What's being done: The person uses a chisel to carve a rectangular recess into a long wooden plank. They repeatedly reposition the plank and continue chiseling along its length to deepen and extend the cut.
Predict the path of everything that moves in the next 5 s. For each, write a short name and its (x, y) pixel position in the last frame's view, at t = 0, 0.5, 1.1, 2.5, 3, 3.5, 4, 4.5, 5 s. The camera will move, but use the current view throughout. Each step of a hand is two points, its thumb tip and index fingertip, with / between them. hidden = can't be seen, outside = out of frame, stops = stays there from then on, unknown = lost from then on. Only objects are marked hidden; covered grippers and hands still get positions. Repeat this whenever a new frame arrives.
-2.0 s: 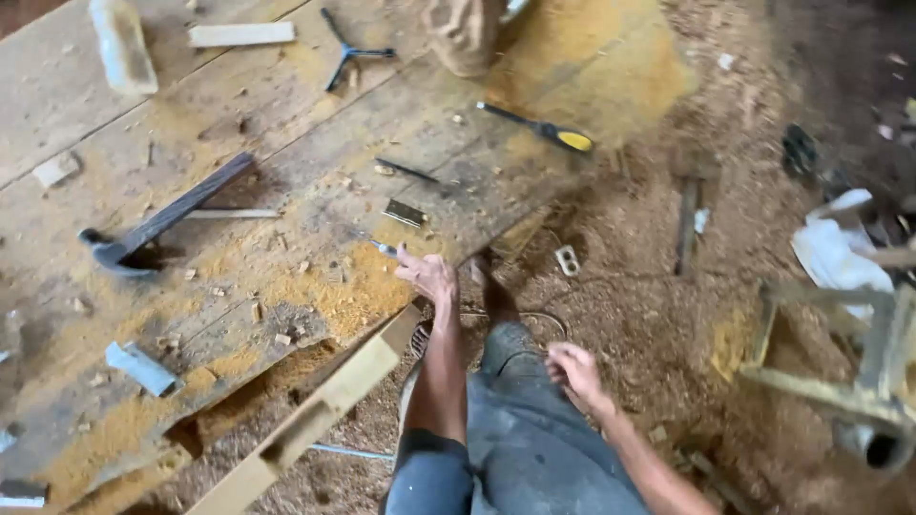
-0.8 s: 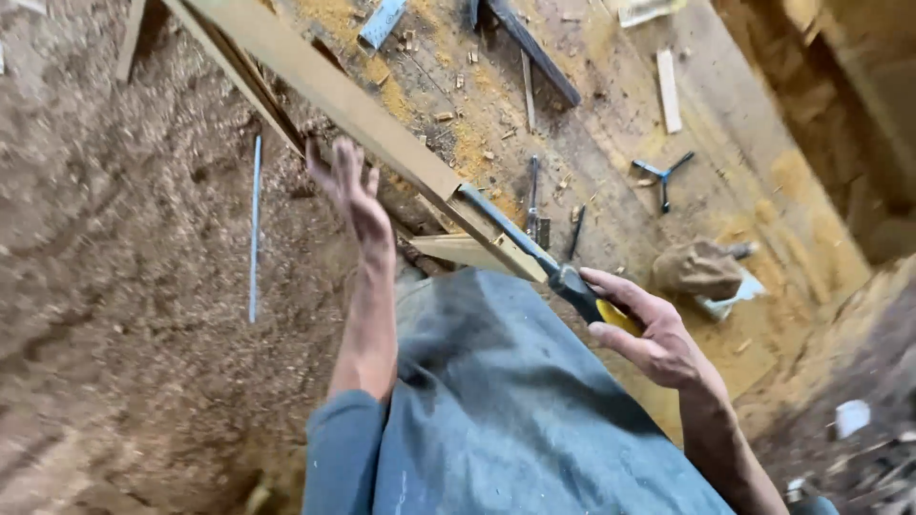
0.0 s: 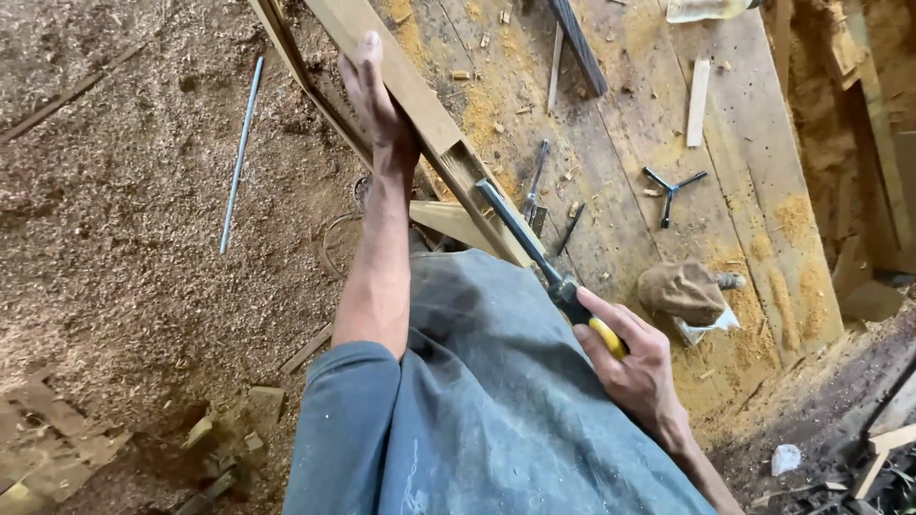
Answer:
chisel with black and yellow handle: (552, 276) (541, 259) (541, 263) (545, 257) (533, 248) (532, 244) (562, 280) (553, 278) (562, 287)
wooden frame with rectangular recesses: (389, 72) (422, 102) (420, 100) (427, 99) (419, 99) (424, 94) (422, 97) (431, 102) (421, 100)
left hand: (367, 59)/(341, 56) (413, 159)/(346, 55) (365, 60)/(343, 33) (365, 49)/(330, 39) (397, 81)/(357, 34) (366, 55)/(338, 49) (363, 50)/(335, 54) (374, 53)/(343, 35) (372, 53)/(349, 20)
right hand: (578, 332)/(582, 291) (569, 309)/(571, 267) (566, 318)/(572, 274) (568, 311)/(574, 269) (554, 300)/(563, 264) (552, 296)/(563, 260) (591, 334)/(597, 292) (571, 314)/(576, 281) (589, 331)/(594, 295)

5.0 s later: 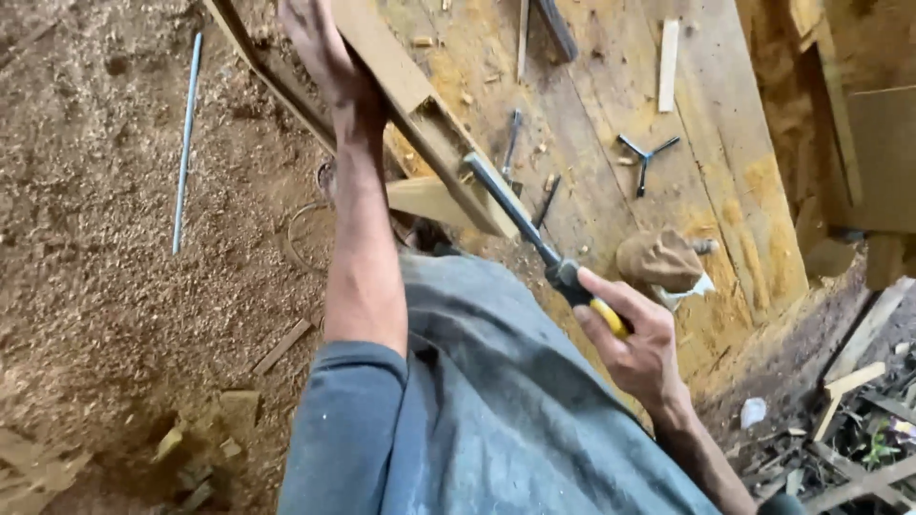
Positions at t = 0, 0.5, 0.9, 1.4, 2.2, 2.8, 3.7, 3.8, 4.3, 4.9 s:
chisel with black and yellow handle: (550, 257) (531, 228) (539, 242) (529, 257) (566, 185) (519, 215) (531, 226) (522, 212) (519, 207) (674, 196)
wooden frame with rectangular recesses: (381, 54) (402, 53) (397, 53) (381, 55) (381, 47) (389, 53) (372, 20) (358, 19) (358, 13) outside
left hand: outside outside outside outside outside outside outside (334, 1)/outside outside (378, 34)/outside
right hand: (581, 302)/(584, 264) (553, 281)/(560, 239) (563, 294)/(567, 250) (557, 301)/(562, 264) (587, 259)/(596, 211) (555, 274)/(560, 227) (558, 276)/(566, 227) (559, 274)/(566, 224) (553, 267)/(561, 217) (663, 240)/(656, 222)

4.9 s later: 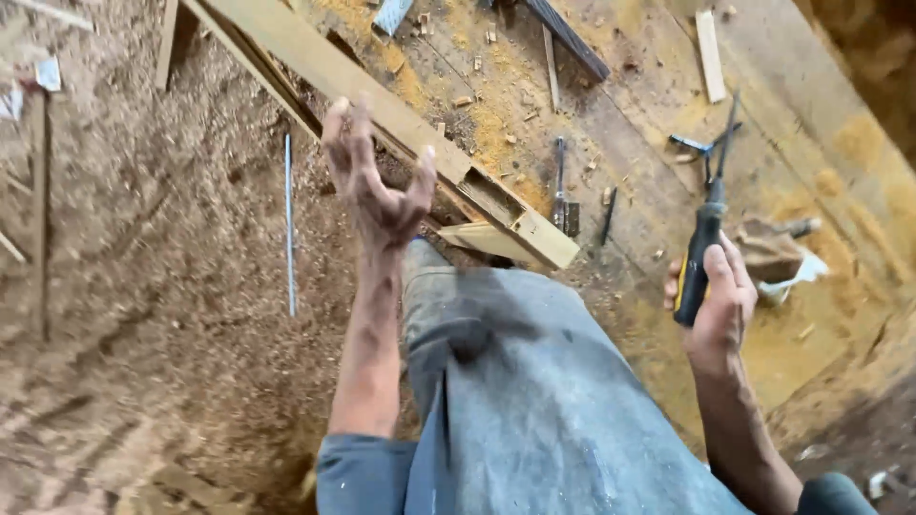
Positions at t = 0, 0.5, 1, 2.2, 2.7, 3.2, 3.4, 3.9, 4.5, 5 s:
chisel with black and yellow handle: (713, 207) (565, 315) (319, 396) (137, 495) (157, 474) (163, 470) (147, 449) (158, 440) (170, 432) (147, 445)
wooden frame with rectangular recesses: (343, 83) (362, 105) (273, 229) (199, 361) (242, 343) (236, 347) (228, 341) (221, 342) (175, 360) (170, 366)
left hand: (421, 143)/(347, 102) (366, 111)/(356, 76) (224, 237)/(308, 223) (186, 358)/(252, 360) (209, 326)/(274, 333) (203, 329)/(268, 334) (197, 326)/(263, 331) (191, 336)/(258, 338) (149, 372)/(233, 356) (124, 387)/(241, 350)
right hand: (711, 252)/(702, 233) (556, 320)/(554, 317) (302, 404)/(305, 396) (102, 457)/(132, 474) (123, 436)/(156, 459) (134, 438)/(159, 461) (127, 420)/(148, 455) (127, 418)/(159, 437) (142, 411)/(174, 431) (118, 415)/(149, 433)

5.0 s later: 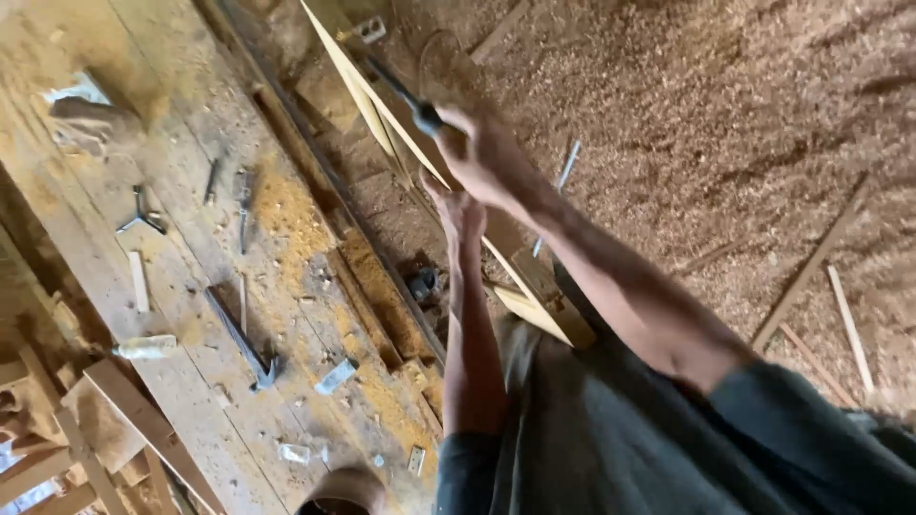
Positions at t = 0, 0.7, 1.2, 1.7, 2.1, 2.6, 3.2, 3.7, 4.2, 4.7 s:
chisel with black and yellow handle: (418, 109) (452, 126) (626, 190) (372, 60) (179, 66) (105, 161) (95, 189) stops
wooden frame with rectangular recesses: (441, 169) (424, 179) (303, 273) (251, 331) (262, 371) (278, 360) (272, 299) (264, 289) (261, 291) (253, 286)
left hand: (482, 159)/(415, 160) (460, 187)/(402, 169) (349, 290)/(331, 286) (263, 340)/(287, 368) (209, 297)/(191, 333) (250, 324)/(302, 342) (269, 311)/(311, 320) (267, 301)/(306, 318) (269, 305)/(323, 312) (270, 305)/(326, 309)
right hand: (437, 145)/(424, 119) (474, 147)/(463, 146) (616, 182)/(619, 190) (397, 46)/(407, 67) (199, 46)/(193, 58) (76, 116)/(72, 140) (62, 152)/(56, 176) stops

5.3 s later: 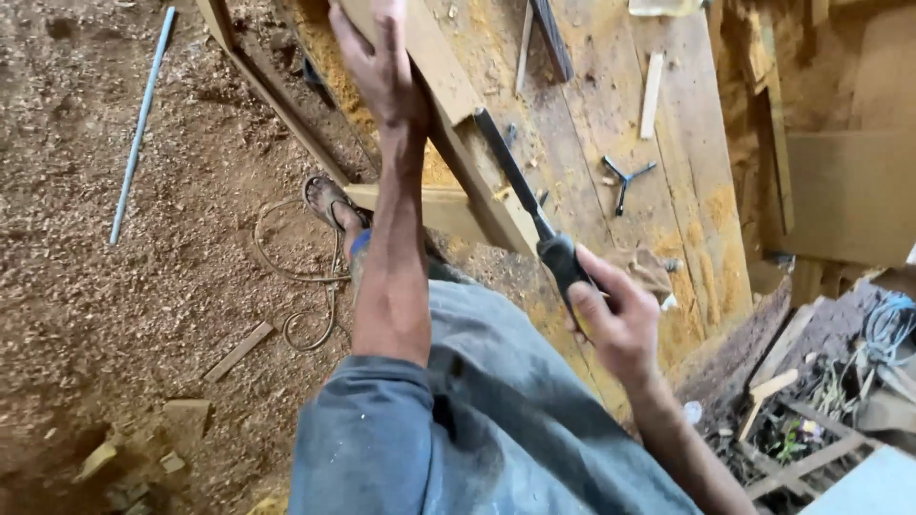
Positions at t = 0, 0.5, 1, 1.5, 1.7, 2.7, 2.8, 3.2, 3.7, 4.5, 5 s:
chisel with black and yellow handle: (547, 235) (551, 229) (592, 278) (581, 267) (563, 234) (568, 254) (570, 253) (569, 259) (567, 251) (552, 237) (591, 275)
wooden frame with rectangular recesses: (432, 60) (418, 51) (426, 62) (430, 65) (428, 65) (428, 56) (426, 53) (433, 53) (432, 56) (438, 67) (456, 14)
left hand: (382, 23)/(330, 7) (377, 20)/(327, 4) (376, 27)/(325, 9) (375, 18)/(324, 5) (381, 19)/outside (363, 16)/(318, 1) (360, 14)/outside (367, 16)/(320, 0) (366, 22)/(320, 5) (372, 19)/(324, 4) (414, 98)/(363, 43)
right hand: (575, 290)/(582, 254) (577, 288)/(585, 254) (616, 338)/(631, 299) (601, 322)/(619, 289) (588, 300)/(606, 268) (587, 315)/(603, 285) (586, 315)/(604, 283) (585, 312)/(600, 284) (583, 311)/(599, 278) (574, 301)/(589, 274) (623, 337)/(616, 292)

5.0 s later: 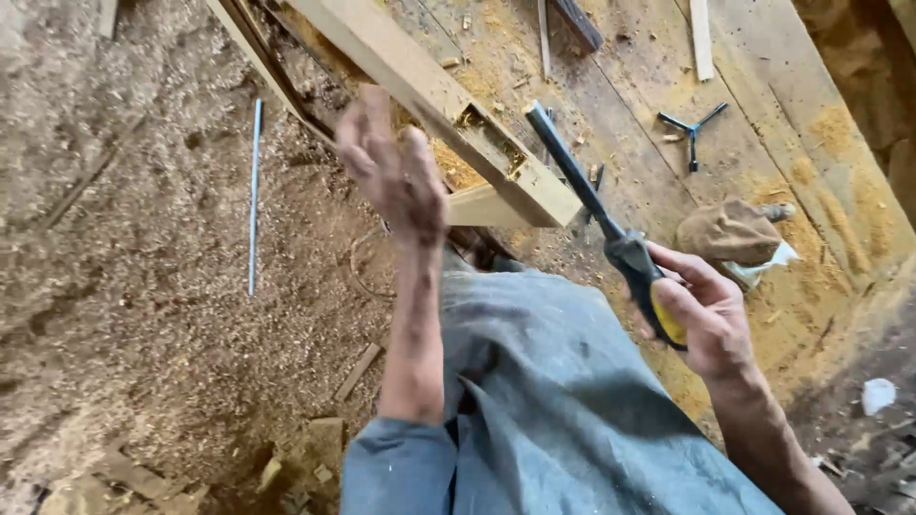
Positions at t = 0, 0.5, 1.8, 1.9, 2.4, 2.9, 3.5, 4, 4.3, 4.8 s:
chisel with black and yellow handle: (614, 235) (569, 219) (647, 276) (570, 303) (268, 421) (89, 395) (96, 449) (59, 473) (90, 472) (118, 437)
wooden frame with rectangular recesses: (389, 60) (389, 60) (362, 17) (356, 27) (181, 258) outside outside (48, 389) (111, 369) (90, 370)
left hand: (404, 118)/(359, 88) (383, 233)/(369, 204) (323, 58)/outside (329, 46)/outside (151, 218)/(279, 219) (65, 351)/(194, 344) outside/(117, 418) (104, 336)/(209, 355) (130, 291)/(233, 312) (101, 269)/(211, 293)
right hand: (660, 289)/(645, 246) (596, 268)/(601, 234) (598, 305)/(606, 287) (541, 325)/(546, 303) (225, 417)/(245, 404) (20, 396)/(86, 381) (49, 427)/(85, 409) (13, 441)/(26, 426) (42, 434)/(61, 425) (74, 425)/(124, 410)

